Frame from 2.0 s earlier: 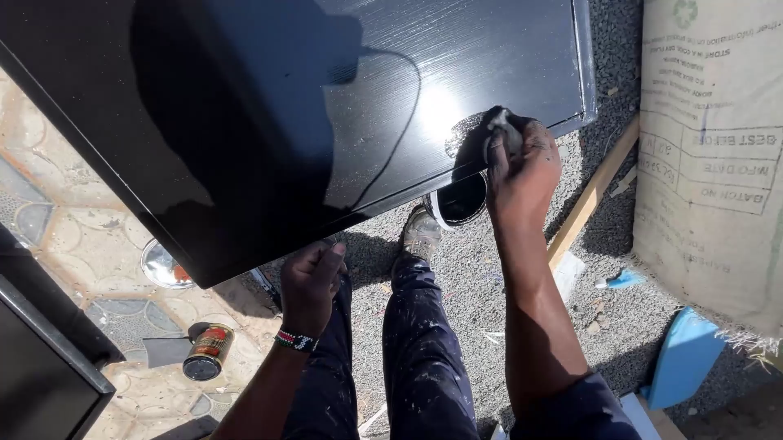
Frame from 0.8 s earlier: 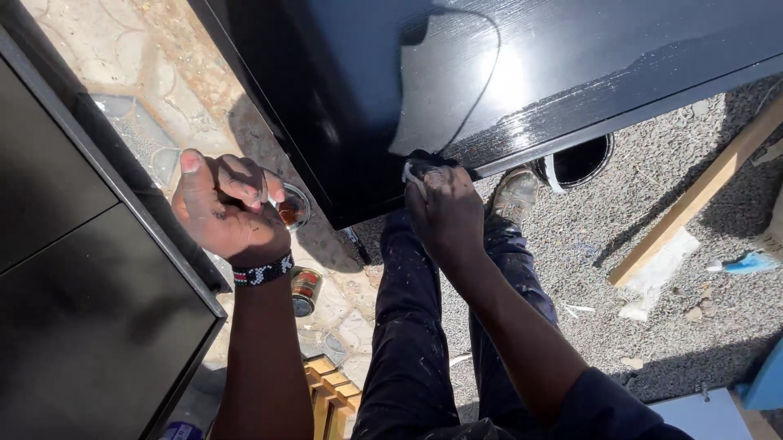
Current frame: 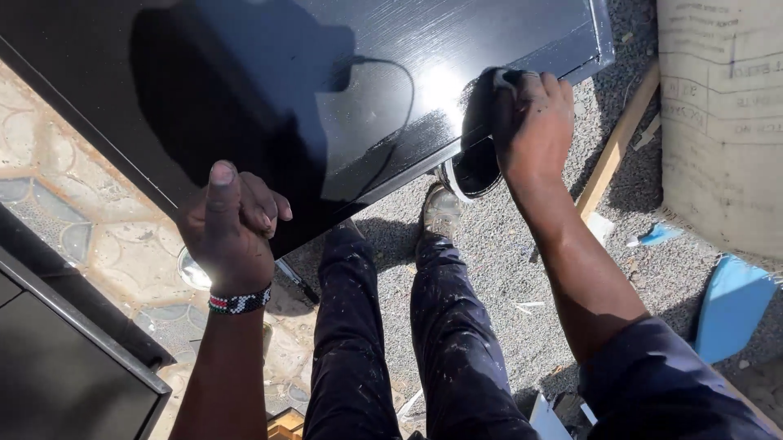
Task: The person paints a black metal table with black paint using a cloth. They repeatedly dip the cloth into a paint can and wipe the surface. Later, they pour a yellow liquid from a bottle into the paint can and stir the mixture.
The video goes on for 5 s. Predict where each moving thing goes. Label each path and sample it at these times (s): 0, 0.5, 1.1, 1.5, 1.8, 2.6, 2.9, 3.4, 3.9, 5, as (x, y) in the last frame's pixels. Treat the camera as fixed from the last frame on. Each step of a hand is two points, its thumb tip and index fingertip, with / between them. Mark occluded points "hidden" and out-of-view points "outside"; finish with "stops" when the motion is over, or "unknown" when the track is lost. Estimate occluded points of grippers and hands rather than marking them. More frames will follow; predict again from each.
paint-stained white cloth pad: (505, 83) (493, 80) (187, 276) (490, 221) (487, 249) (468, 168) (456, 163) (465, 162) (453, 177) (462, 174)
left hand: (220, 168)/(257, 228) (119, 182)/(195, 229) (2, 282)/(74, 269) (412, 213)/(445, 247) (457, 200)/(487, 232) (461, 191)/(455, 187) (455, 192)/(456, 191) (445, 190)/(450, 191) (435, 183)/(441, 185) (419, 188)/(429, 189)
right hand: (504, 91)/(513, 85) (487, 83)/(492, 81) (195, 277)/(201, 265) (490, 227)/(480, 227) (482, 252)/(479, 254) (461, 172)/(472, 168) (475, 169)/(466, 169) (473, 161)/(468, 165) (460, 171)/(458, 172) (470, 166)/(476, 170)

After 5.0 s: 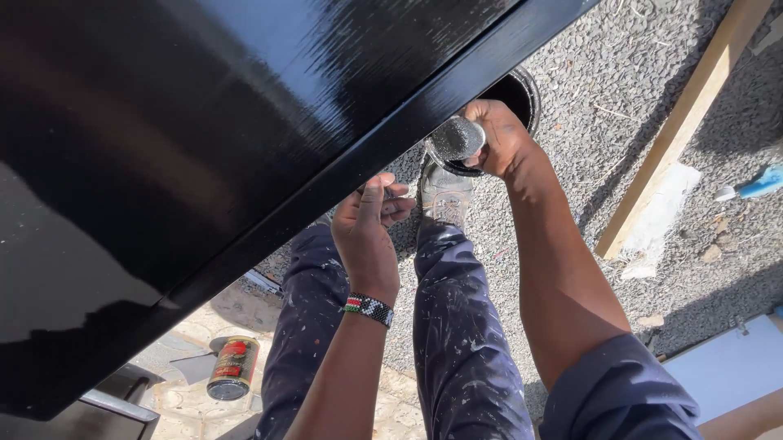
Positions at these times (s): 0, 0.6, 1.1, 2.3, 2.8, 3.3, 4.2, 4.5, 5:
paint-stained white cloth pad: (456, 138) (516, 36) (198, 153) outside (186, 64) hidden outside (374, 275) (448, 129)
left hand: (373, 183)/(394, 180) (275, 345)/(317, 392) outside/(16, 408) outside unknown
right hand: (468, 124)/(477, 130) (536, 47)/outside (240, 172)/(252, 159) outside (186, 107)/(211, 80) unknown

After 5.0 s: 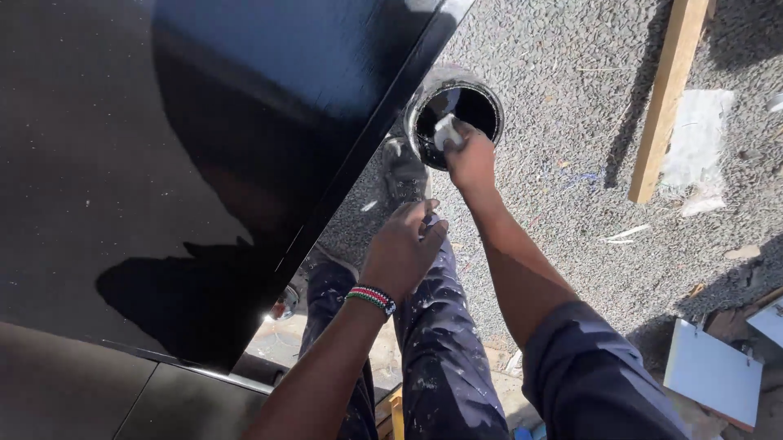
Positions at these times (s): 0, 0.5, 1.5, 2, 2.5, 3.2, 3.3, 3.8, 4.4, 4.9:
paint-stained white cloth pad: (448, 132) (449, 118) (452, 138) (503, 194) (242, 141) outside outside (195, 294) (264, 125) outside
left hand: (442, 219)/(433, 204) (431, 206)/(424, 193) (414, 213)/(414, 207) (335, 303)/(359, 300) (173, 360)/(207, 357) (77, 342)/(128, 328) (50, 350)/(106, 332) outside/(8, 404) (8, 384)/(75, 361) outside/(46, 335)
right hand: (444, 144)/(449, 129) (459, 119)/(459, 124) (453, 126)/(457, 123) (507, 177)/(489, 165) (247, 156)/(249, 125) outside outside (196, 309)/(206, 306) (260, 137)/(279, 117) outside

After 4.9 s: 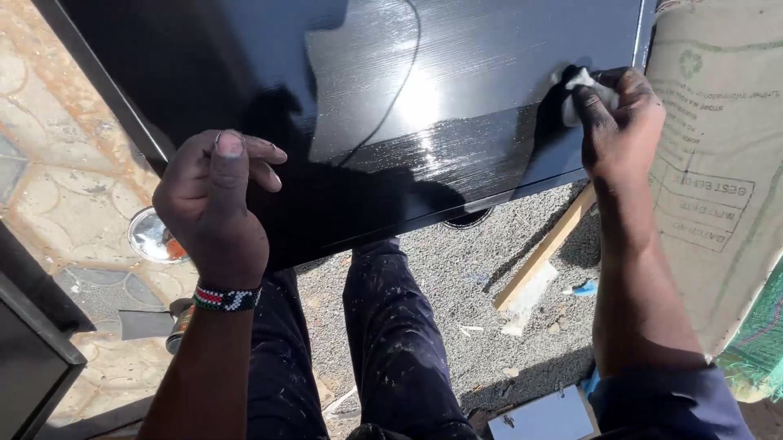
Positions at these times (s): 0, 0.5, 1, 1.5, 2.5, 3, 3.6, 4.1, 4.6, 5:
paint-stained white cloth pad: (584, 94) (186, 200) (445, 104) (690, 96) (427, 187) (443, 192) (443, 194) (427, 202) (434, 194) (440, 208)
left hand: (226, 137)/(262, 155) outside (229, 214)/(264, 228) (503, 223)/(498, 242) (447, 245)/(437, 232) (454, 241)/(440, 234) stops
right hand: (582, 88)/(586, 88) (192, 204)/(210, 208) (448, 116)/(451, 111) (700, 72)/(718, 103) (432, 183)/(426, 191) (453, 196)/(452, 190) (448, 190)/(447, 193) (437, 190)/(439, 193) (438, 192)/(433, 192) (445, 212)/(444, 215)

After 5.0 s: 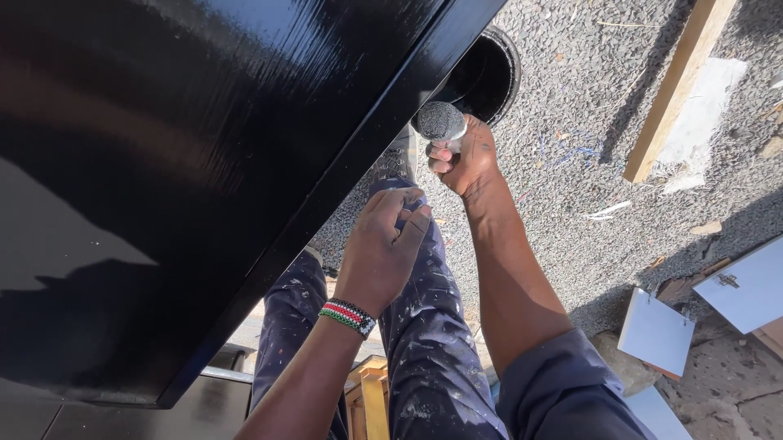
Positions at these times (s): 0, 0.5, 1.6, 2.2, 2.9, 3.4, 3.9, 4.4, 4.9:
paint-stained white cloth pad: (440, 123) (424, 118) (436, 85) (429, 93) (500, 171) (17, 97) (18, 95) (101, 141) outside
left hand: (425, 208)/(419, 194) (420, 209)/(417, 196) (437, 198)/(424, 170) (431, 213)/(424, 189) (209, 385)/(240, 324) outside/(25, 395) outside outside outside
right hand: (451, 124)/(452, 129) (437, 107)/(433, 107) (454, 75)/(456, 72) (438, 81)/(442, 76) (531, 189)/(482, 125) outside/(31, 89) (56, 145)/(57, 107) (126, 177)/(140, 152) outside

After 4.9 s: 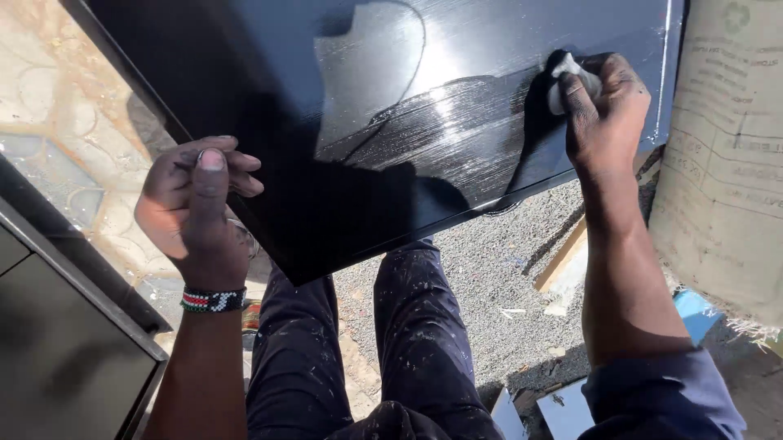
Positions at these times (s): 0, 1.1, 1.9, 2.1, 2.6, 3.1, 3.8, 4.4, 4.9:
paint-stained white cloth pad: (571, 83) (697, 25) (276, 159) (449, 95) (614, 39) (182, 193) (496, 248) (481, 184) (489, 201)
left hand: (210, 154)/(225, 152) (283, 162)/(297, 156) (130, 170)/(159, 161) (230, 163)/(250, 158) (253, 150)/(271, 144) (29, 184)/(65, 180) (494, 263)/(493, 262) (501, 242)/(491, 231) (520, 235)/(514, 225)
right hand: (565, 75)/(566, 76) (694, 25)/(681, 22) (273, 177)/(283, 164) (449, 110)/(458, 104) (612, 27)/(619, 27) (191, 203)/(196, 189) (500, 250)/(501, 248) (480, 184)/(483, 184) (496, 206)/(492, 203)

